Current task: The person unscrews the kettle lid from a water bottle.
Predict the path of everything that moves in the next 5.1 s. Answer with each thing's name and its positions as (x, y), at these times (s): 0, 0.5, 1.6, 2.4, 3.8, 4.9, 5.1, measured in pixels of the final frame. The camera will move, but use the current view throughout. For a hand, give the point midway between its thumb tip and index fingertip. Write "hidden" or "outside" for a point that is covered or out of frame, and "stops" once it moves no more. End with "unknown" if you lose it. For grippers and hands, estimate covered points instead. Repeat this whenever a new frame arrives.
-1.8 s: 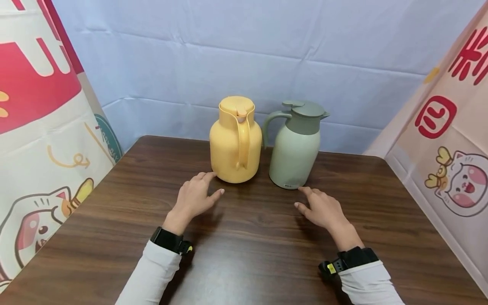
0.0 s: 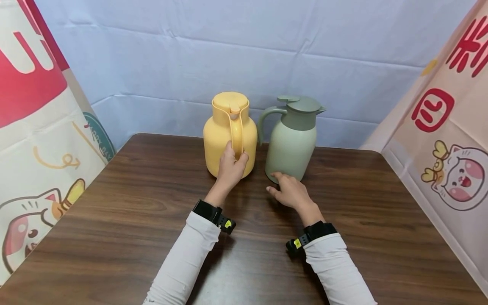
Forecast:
yellow thermos jug: (230, 143) (230, 144) (238, 159) (249, 175) (251, 178) stops
yellow and white screw lid: (230, 102) (230, 102) (236, 114) (252, 129) (256, 132) stops
left hand: (249, 152) (246, 154) (229, 172) (226, 186) stops
right hand: (274, 181) (273, 182) (276, 191) (284, 200) (288, 166) (260, 133) (255, 129)

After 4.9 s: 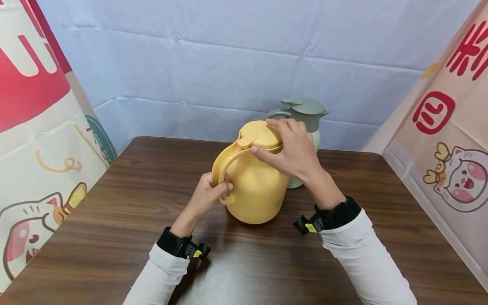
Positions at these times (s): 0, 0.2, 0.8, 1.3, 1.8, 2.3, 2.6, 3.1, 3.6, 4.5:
yellow and white screw lid: (261, 135) (261, 135) (265, 136) (266, 137) (267, 137) (268, 138) stops
right hand: (266, 135) (261, 132) (261, 142) (261, 140) (261, 140) (261, 137) (264, 139) (282, 150) (305, 139) (289, 124)

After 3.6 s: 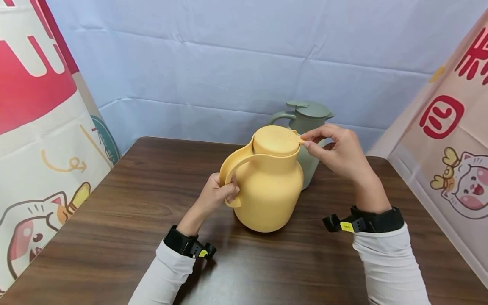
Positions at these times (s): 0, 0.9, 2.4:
right hand: (311, 142) (294, 126) (253, 130)

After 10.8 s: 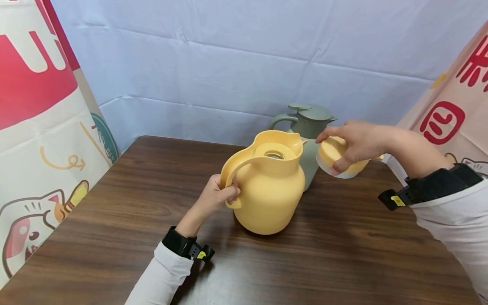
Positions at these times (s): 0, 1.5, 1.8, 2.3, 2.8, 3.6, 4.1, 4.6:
yellow and white screw lid: (342, 157) (330, 199) (331, 198) (336, 203) (332, 204) (331, 214) (330, 217) (327, 219)
right hand: (329, 157) (320, 198) (320, 199) (330, 194) (333, 187) (344, 215) (337, 213) (335, 215)

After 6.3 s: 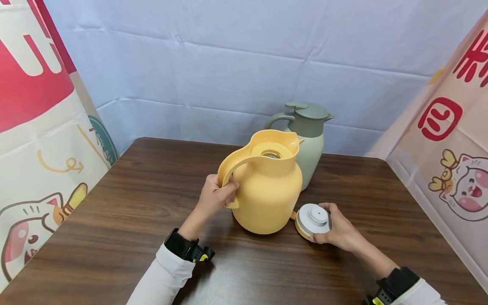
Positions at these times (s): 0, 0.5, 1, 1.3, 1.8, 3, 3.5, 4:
yellow thermos jug: (265, 189) (247, 181) (230, 172) (223, 164) (217, 154) (214, 140) stops
yellow and white screw lid: (313, 222) (297, 216) (274, 204) (264, 194) (252, 181) (248, 163) stops
left hand: (240, 189) (222, 182) (202, 174) (199, 167) (200, 156) (202, 142) (203, 143) (203, 148)
right hand: (320, 220) (306, 213) (283, 201) (272, 192) (261, 181) (259, 164) (259, 165) (253, 172)

